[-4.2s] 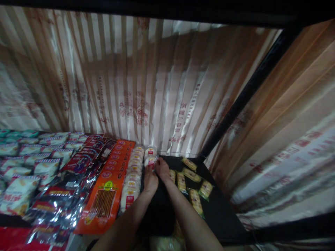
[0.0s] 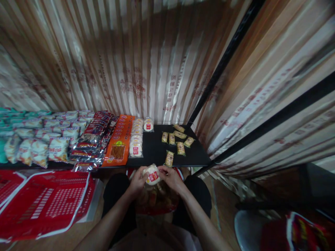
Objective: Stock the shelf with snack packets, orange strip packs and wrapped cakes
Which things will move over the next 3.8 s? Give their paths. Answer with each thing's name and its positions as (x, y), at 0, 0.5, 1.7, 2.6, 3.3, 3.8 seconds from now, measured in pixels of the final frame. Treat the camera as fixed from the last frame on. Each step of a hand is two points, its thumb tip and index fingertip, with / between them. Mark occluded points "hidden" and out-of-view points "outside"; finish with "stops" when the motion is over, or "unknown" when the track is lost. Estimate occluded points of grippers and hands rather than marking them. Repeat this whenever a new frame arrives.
round white wrapped cake with red label: (152, 175) (155, 155) (153, 135) (150, 128) stops
small yellow snack packet: (165, 137) (165, 137) (165, 137) (165, 137) (165, 137) (174, 139)
small yellow snack packet: (172, 139) (172, 139) (172, 139) (172, 139) (172, 139) (180, 140)
left hand: (151, 173)/(149, 170) (153, 153)/(150, 152) (153, 137)/(149, 130) (152, 132)/(150, 131) (152, 134)/(150, 132) (157, 142)/(155, 141)
right hand: (158, 174)/(155, 172) (158, 157)/(157, 156) (157, 138)/(156, 135) (154, 130)/(154, 130) (155, 134)/(156, 130) (166, 137)/(165, 133)

